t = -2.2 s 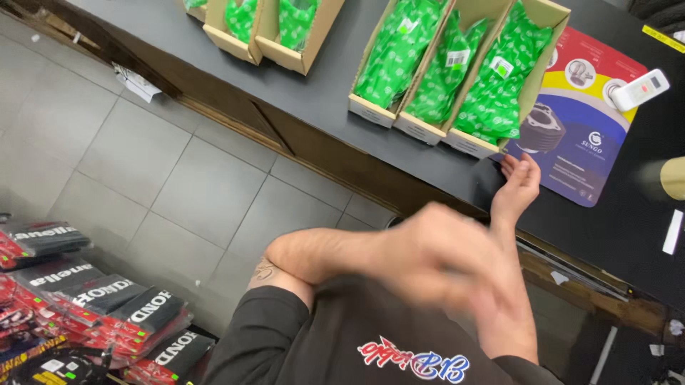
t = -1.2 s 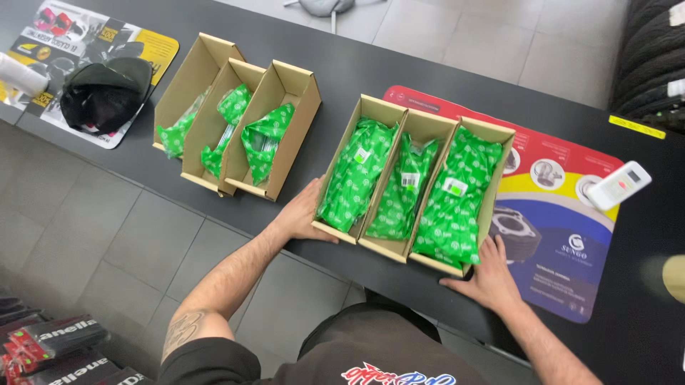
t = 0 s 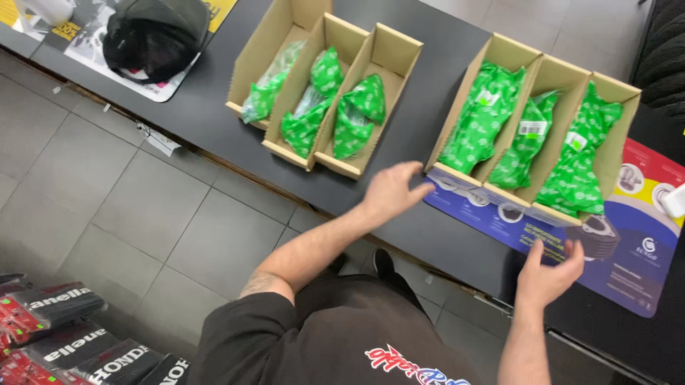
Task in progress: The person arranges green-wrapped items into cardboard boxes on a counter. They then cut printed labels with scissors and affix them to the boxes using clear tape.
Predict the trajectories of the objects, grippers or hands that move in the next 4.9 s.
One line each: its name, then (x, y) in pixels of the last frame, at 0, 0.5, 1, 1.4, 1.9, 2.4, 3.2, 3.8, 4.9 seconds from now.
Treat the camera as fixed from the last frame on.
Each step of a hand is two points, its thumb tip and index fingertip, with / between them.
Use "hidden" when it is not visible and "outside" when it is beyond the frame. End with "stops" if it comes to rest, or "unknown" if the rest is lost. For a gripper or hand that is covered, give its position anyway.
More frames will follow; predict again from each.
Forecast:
cardboard box with clear and green packet: (273, 64) (271, 56) (132, 48) (105, 247) (139, 205) (384, 179) (622, 249) (631, 245) (626, 256)
cardboard box with green-wrapped spokes: (314, 94) (314, 94) (197, 136) (162, 281) (186, 266) (401, 278) (669, 317) outside outside
cardboard box for one green packet: (366, 102) (366, 102) (366, 102) (364, 97) (396, 118) (613, 340) outside outside outside
green packet with barcode sticker: (359, 115) (359, 115) (359, 115) (359, 115) (415, 140) outside outside outside outside
left hand: (433, 187)/(420, 165) (293, 72)/(284, 78) (172, 122)/(150, 138) (132, 274)/(116, 298) (162, 246)/(133, 269) (366, 235)/(331, 238) (624, 284)/(612, 295) (661, 288)/(634, 283) outside/(684, 351)
right hand: (540, 242)/(578, 243) (432, 287)/(427, 285) (379, 202)/(380, 212) (300, 116)/(329, 135) (383, 154)/(398, 174) outside outside/(673, 365) outside/(682, 332) outside

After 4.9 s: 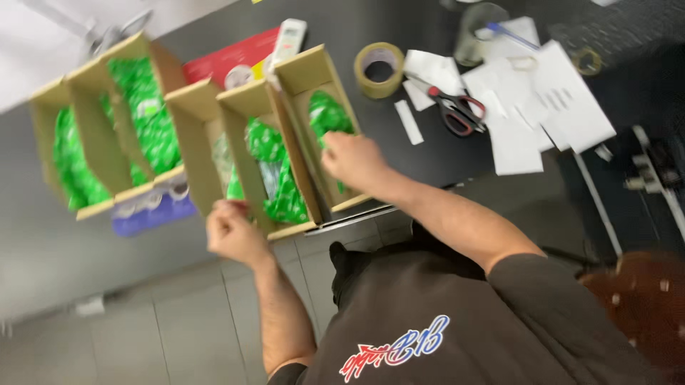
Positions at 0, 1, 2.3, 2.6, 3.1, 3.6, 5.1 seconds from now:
green packet with barcode sticker: (330, 123) (340, 195) (330, 132) (327, 125) (325, 110) (345, 149) (339, 145)
left hand: (219, 200)/(242, 208) (319, 179)/(321, 177) (292, 141)/(304, 149) (292, 131)/(307, 136) (285, 116)/(299, 110) (310, 117)/(319, 119) (535, 192)/(534, 153)
right hand: (325, 153)/(336, 153) (398, 229)/(401, 230) (368, 144)/(360, 145) (371, 139)/(361, 140) (355, 125)/(348, 114) (361, 140)/(366, 160) (587, 137)/(627, 124)

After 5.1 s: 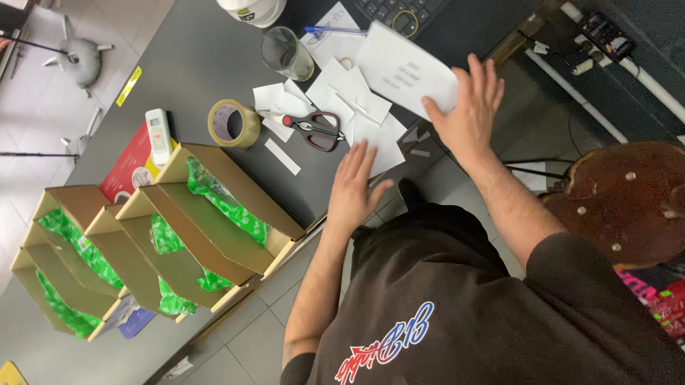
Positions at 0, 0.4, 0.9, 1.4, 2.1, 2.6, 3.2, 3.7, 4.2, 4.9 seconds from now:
paper label printed RAYO 165 x 4mm: hidden (390, 75) (390, 75) (390, 75) (383, 77) (340, 121) (292, 293) (284, 304) (294, 257) (289, 264)
paper labels printed RAYO 170 x 4mm: (407, 71) (433, 51) (435, 67) (354, 157) (299, 142) (309, 160) stops
left hand: (392, 183)/(375, 148) (394, 174)/(374, 139) (386, 162)/(367, 145) (364, 172)/(364, 166) (315, 162)/(297, 163) (318, 262)/(323, 247) outside (278, 326)/(266, 294) (280, 282)/(273, 281) (276, 274)/(272, 272)
right hand: (426, 101)/(454, 72) (448, 83)/(469, 79) (448, 89)/(456, 70) (382, 182)/(387, 176) (434, 91)/(428, 88) (375, 122)/(371, 111) (305, 260)/(303, 255) (308, 274)/(308, 268) (322, 230)/(319, 224) (303, 257)/(299, 240)

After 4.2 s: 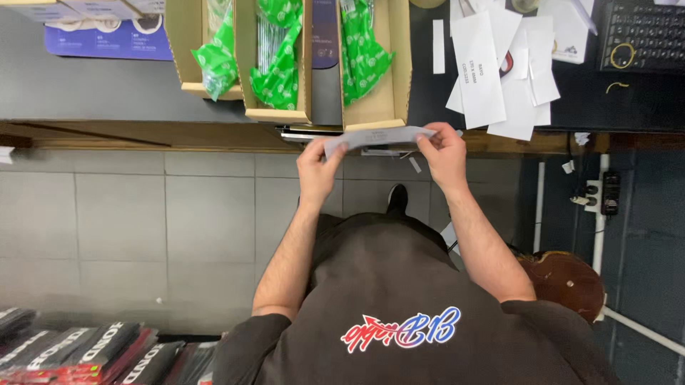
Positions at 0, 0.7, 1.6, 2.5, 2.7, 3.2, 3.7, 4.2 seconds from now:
paper label printed RAYO 165 x 4mm: (379, 137) (364, 139) (365, 144) (363, 144) (361, 144) (361, 142) (365, 141) (367, 139)
left hand: (345, 146)/(340, 139) (340, 137)/(338, 132) (326, 146)/(324, 140) (326, 137)/(324, 133) (323, 138)/(323, 134) (325, 134)/(322, 130) (331, 133)/(329, 132) (339, 139)/(336, 136)
right hand: (421, 137)/(424, 130) (388, 144)/(401, 126) (400, 146)/(403, 141) (399, 137)/(400, 134) (397, 138)/(398, 135) (397, 137)/(398, 133) (400, 133)/(406, 131) (393, 137)/(398, 135)

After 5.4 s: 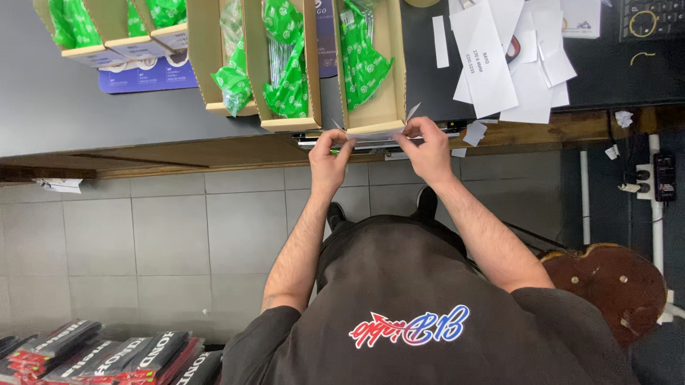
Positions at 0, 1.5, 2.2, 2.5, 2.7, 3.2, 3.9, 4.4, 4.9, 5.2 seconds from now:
paper label printed RAYO 165 x 4mm: (375, 137) (376, 134) (375, 131) (373, 132) (371, 132) (375, 145) (378, 158) (362, 163) (363, 168) (366, 170)
paper labels printed RAYO 170 x 4mm: (484, 60) (484, 60) (484, 60) (484, 60) (484, 60) (484, 60) (484, 60) (471, 59) (432, 75) (432, 75)
red and black scissors: (513, 47) (513, 47) (513, 47) (513, 47) (513, 47) (513, 47) (513, 47) (513, 47) (478, 27) (478, 23)
left hand: (354, 140)/(347, 138) (348, 138)/(347, 138) (352, 135)/(346, 132) (363, 139)/(362, 138) (360, 139)/(363, 138) (380, 154)/(373, 147) (379, 167)/(381, 164) (374, 170)/(376, 173) (376, 174)/(379, 179) (379, 177)/(381, 181)
right hand: (396, 134)/(406, 130) (401, 130)/(405, 129) (395, 129)/(407, 128) (395, 130)/(406, 125) (394, 130)/(407, 118) (410, 134)/(412, 116) (404, 158)/(398, 150) (445, 100)/(463, 80) (477, 60)/(485, 54) (478, 55)/(501, 44)

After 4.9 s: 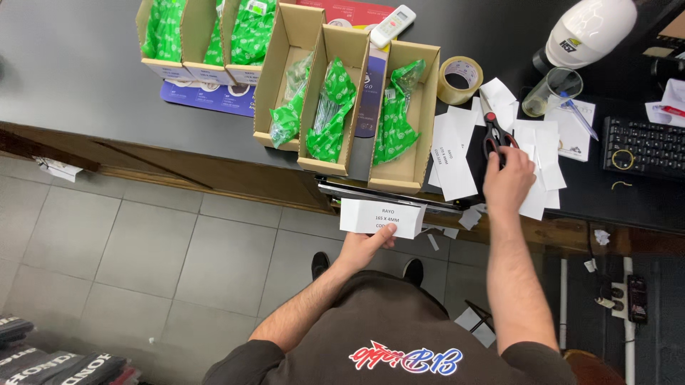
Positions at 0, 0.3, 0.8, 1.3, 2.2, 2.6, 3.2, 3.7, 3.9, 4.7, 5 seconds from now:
paper label printed RAYO 165 x 4mm: (382, 218) (384, 221) (384, 220) (384, 214) (469, 221) (490, 181) (513, 130) (530, 134) (544, 135) (558, 146) (556, 149)
red and black scissors: (493, 130) (493, 127) (528, 131) (543, 185) (540, 198) (541, 207) (527, 200) (542, 202) (541, 203) (555, 203) (558, 205)
left hand: (394, 226)/(394, 232) (395, 230)/(395, 234) (394, 229)/(395, 230) (399, 222)/(401, 231) (490, 229)/(491, 238) (506, 193)/(509, 209) (541, 139)/(539, 146) (560, 141)/(557, 149) (574, 142)/(570, 151) (586, 157)/(583, 165) (578, 156)/(580, 168)
right hand: (491, 155)/(499, 151) (491, 151)/(511, 147) (530, 150)/(553, 155) (517, 204)/(515, 200) (516, 210)/(517, 211) (530, 218)/(526, 223) (535, 218)/(523, 215) (557, 218)/(539, 216) (555, 218)/(539, 215) (565, 218)/(549, 216) (570, 219)/(556, 215)

